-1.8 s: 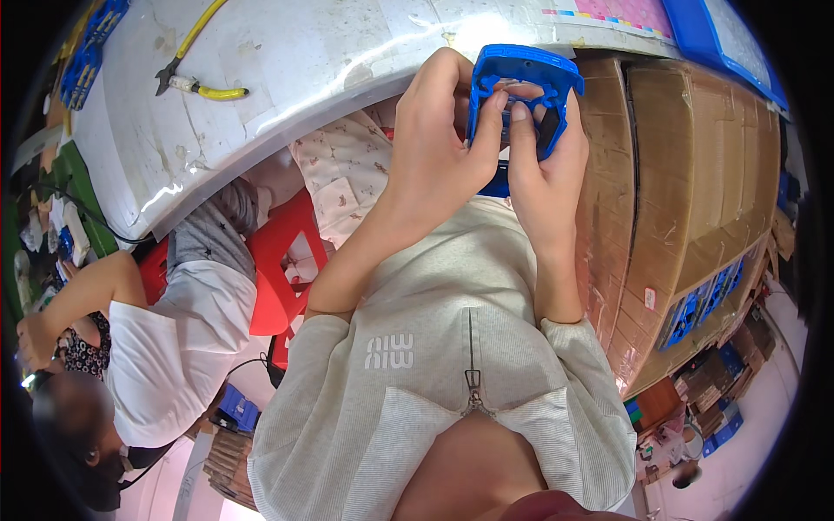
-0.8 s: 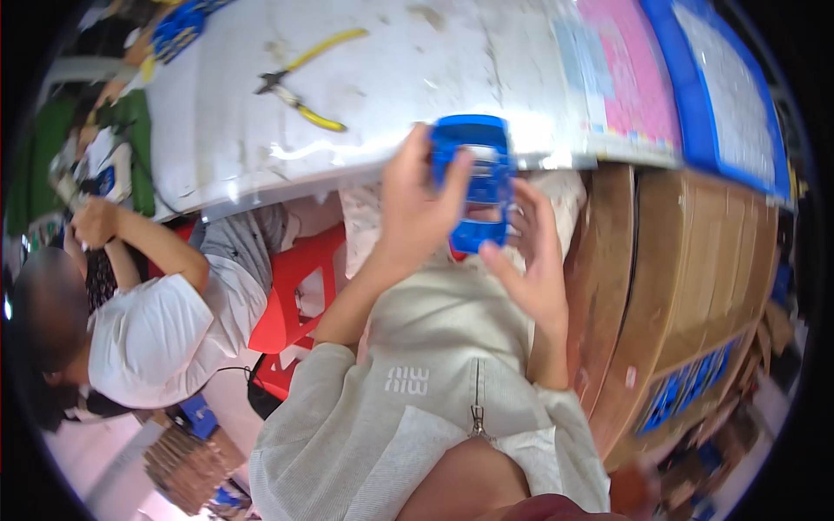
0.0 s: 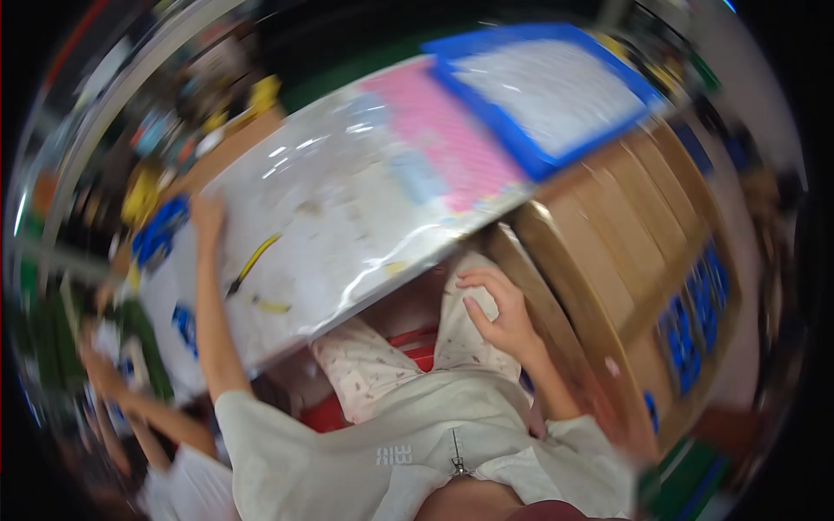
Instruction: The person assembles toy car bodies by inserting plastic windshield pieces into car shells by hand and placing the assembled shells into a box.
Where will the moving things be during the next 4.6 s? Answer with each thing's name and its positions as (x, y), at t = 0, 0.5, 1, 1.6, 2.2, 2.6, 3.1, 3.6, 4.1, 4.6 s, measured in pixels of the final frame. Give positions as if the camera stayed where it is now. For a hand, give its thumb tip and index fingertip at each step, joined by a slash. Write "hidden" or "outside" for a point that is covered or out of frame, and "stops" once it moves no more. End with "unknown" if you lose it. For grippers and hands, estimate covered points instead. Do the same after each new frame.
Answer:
blue toy car shell: (650, 410) (650, 410) (655, 383) (661, 303) (413, 208) (396, 219) (418, 256) (426, 300) (418, 300) (414, 306)
clear plastic windshield: hidden hidden hidden hidden (384, 330) (400, 323) (398, 325) (420, 324) (441, 309) (431, 299)
left hand: (219, 188)/(201, 189) (224, 181)/(218, 165) (379, 217)/(364, 208) (356, 261)/(354, 252) (384, 366)/(385, 355) (408, 364)/(408, 356) (404, 372)/(409, 355) (412, 363)/(421, 352) (435, 358)/(442, 343) (433, 342)/(442, 326)
right hand: (469, 299)/(465, 284) (658, 392)/(665, 397) (667, 423)/(674, 420) (674, 241)/(668, 237) (395, 152)/(401, 169) (387, 224)/(411, 182) (428, 258)/(434, 213) (474, 273)/(445, 262) (473, 276)/(437, 262) (459, 285)/(435, 273)

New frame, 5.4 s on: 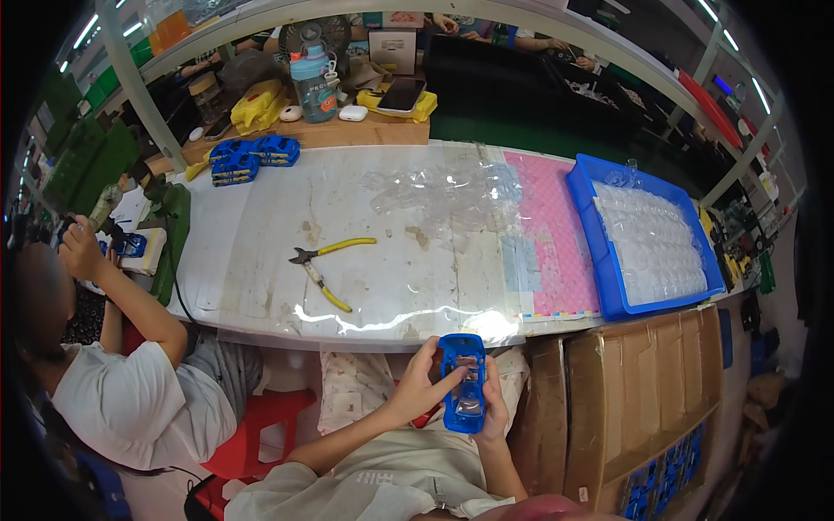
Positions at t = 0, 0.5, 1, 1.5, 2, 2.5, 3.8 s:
blue toy car shell: (463, 382) (457, 366) (454, 369) (454, 368) (453, 367) (446, 361) (251, 242)
clear plastic windshield: (467, 386) (458, 368) (455, 367) (455, 366) (454, 364) (449, 361) hidden
left hand: (466, 372)/(458, 346) (458, 350)/(453, 341) (451, 352)/(444, 343) (451, 357)/(443, 348) (451, 352)/(440, 337) (443, 348)/(433, 335) (261, 236)/(234, 219)
right hand: (491, 381)/(475, 354) (462, 358)/(463, 351) (464, 358)/(461, 355) (463, 360)/(465, 358) (463, 363)/(465, 353) (458, 374)/(451, 363) (647, 485)/(650, 494)

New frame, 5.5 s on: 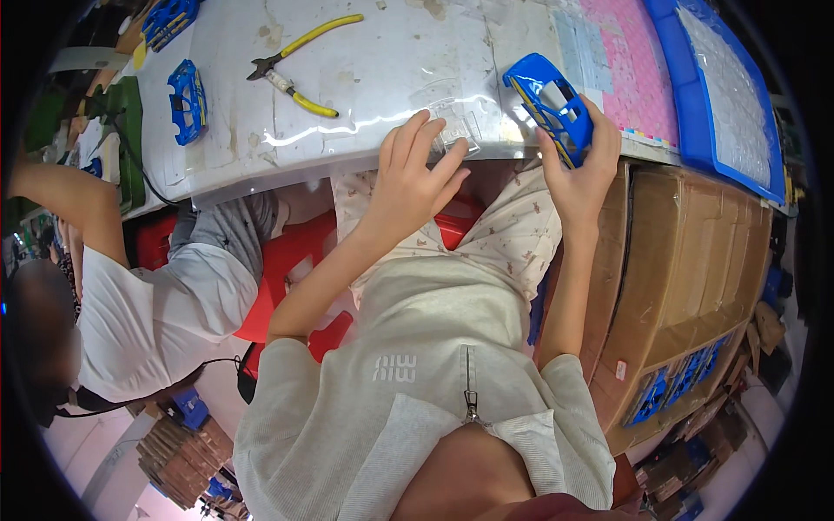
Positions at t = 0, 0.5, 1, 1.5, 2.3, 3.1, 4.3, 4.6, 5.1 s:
blue toy car shell: (550, 109) (587, 189) (562, 192) (541, 192) (528, 194) (514, 195) (514, 182) (482, 158) (190, 111)
clear plastic windshield: (447, 133) (509, 189) (561, 214) (545, 202) (533, 205) (518, 196) (520, 183) (485, 158) hidden
left hand: (458, 173)/(462, 140) (488, 252)/(492, 248) (513, 253)/(528, 253) (509, 243)/(521, 241) (507, 244)/(513, 242) (510, 171)/(493, 164) (515, 164)/(501, 142) (509, 184)/(452, 115) (205, 91)/(168, 102)
right hand: (543, 129)/(580, 97) (624, 206)/(588, 153) (606, 203)/(575, 153) (580, 208)/(564, 156) (570, 210)/(544, 165) (516, 210)/(526, 169) (521, 199)/(515, 178) (470, 217)/(497, 168) (539, 204)/(546, 171)

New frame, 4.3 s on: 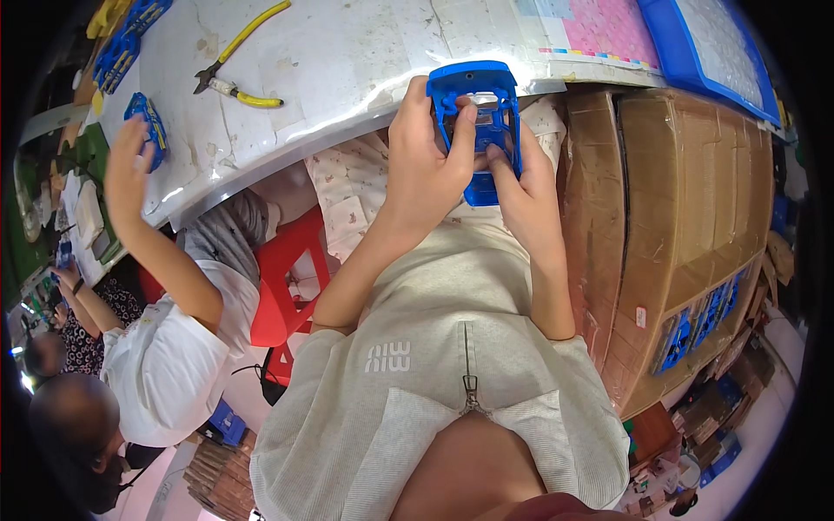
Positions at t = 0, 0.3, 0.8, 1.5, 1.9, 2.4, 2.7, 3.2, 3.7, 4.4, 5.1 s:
blue toy car shell: (478, 132) (438, 114) (151, 142) stops
blue toy car shell: hidden hidden hidden hidden (669, 325) (678, 339) (752, 345) (537, 94) (521, 130) (516, 140) (502, 151)
clear plastic windshield: (485, 132) (441, 113) hidden hidden hidden hidden hidden hidden hidden hidden hidden
clear plastic windshield: hidden hidden hidden hidden hidden (395, 11) (443, 59) (454, 169) (512, 159) (515, 152) (507, 156)
left hand: (474, 112)/(452, 92) (473, 134)/(396, 76) (162, 119)/(131, 139) outside outside (389, 25)/outside (465, 115)/(455, 51) (437, 210)/(447, 193) (489, 223)/(498, 210) (490, 204)/(517, 195) (481, 170)/(468, 133)
right hand: (491, 149)/(480, 128) (440, 179)/(458, 122) (511, 150)/(510, 112) (709, 319)/(709, 322) (666, 316)/(680, 309) (688, 310)/(691, 326) (745, 331)/(744, 358) (605, 109)/(517, 62) (572, 126)/(498, 90) (571, 132)/(507, 103) (555, 139)/(502, 117)

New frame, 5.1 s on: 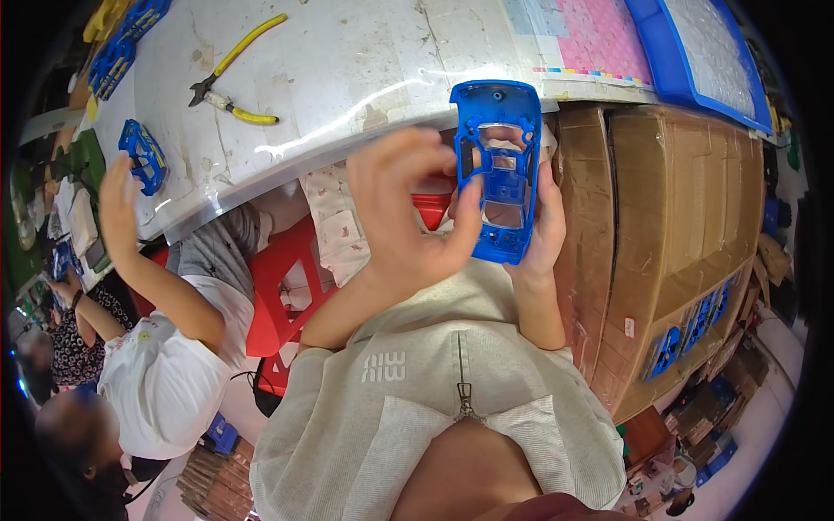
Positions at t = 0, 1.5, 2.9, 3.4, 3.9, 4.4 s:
blue toy car shell: (498, 171) (480, 174) (483, 177) (481, 170) (471, 160) (468, 158)
clear plastic windshield: (502, 176) (482, 172) (484, 172) (482, 166) (475, 159) (472, 156)
left hand: (477, 191)/(466, 156) (470, 153)/(458, 134) (477, 161)/(479, 148) (471, 155)/(472, 143) (467, 139)/(463, 130) (461, 144)/(459, 132)
right hand: (550, 159)/(498, 136) (490, 161)/(488, 161) (496, 161)/(491, 156) (488, 165)/(483, 150) (484, 180)/(472, 157) (482, 173)/(472, 153)

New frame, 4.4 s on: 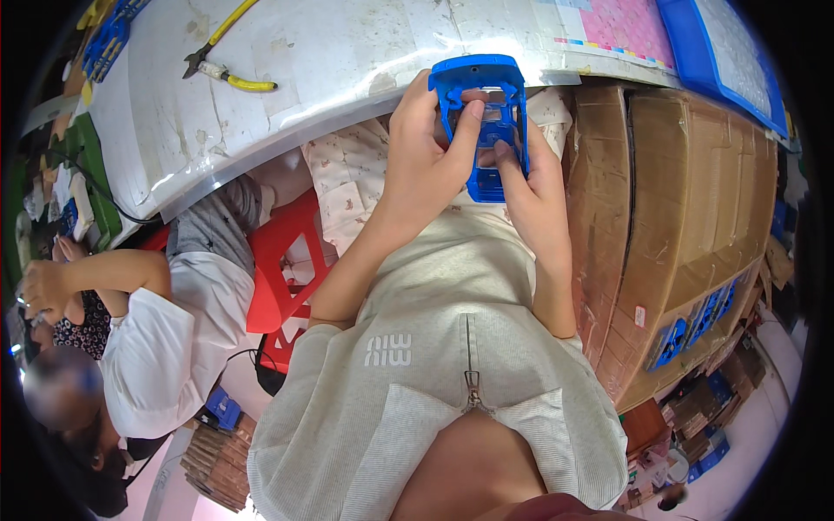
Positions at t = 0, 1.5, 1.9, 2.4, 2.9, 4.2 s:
blue toy car shell: (483, 126) (420, 38) (381, 24) (381, 24) (398, 27) (401, 26)
clear plastic windshield: (489, 125) (419, 40) (380, 27) (380, 27) (397, 28) (399, 29)
yellow-handled cutting pliers: (212, 59) (212, 59) (193, 61) (582, 4) (586, 19) outside
left hand: (477, 111)/(475, 99) (340, 24)/(303, 24) (203, 87)/(203, 103) (530, 128)/(518, 108) (455, 85)/(425, 55) (429, 81)/(408, 60)
right hand: (497, 144)/(488, 123) (451, 70)/(450, 55) (472, 11)/outside outside outside outside

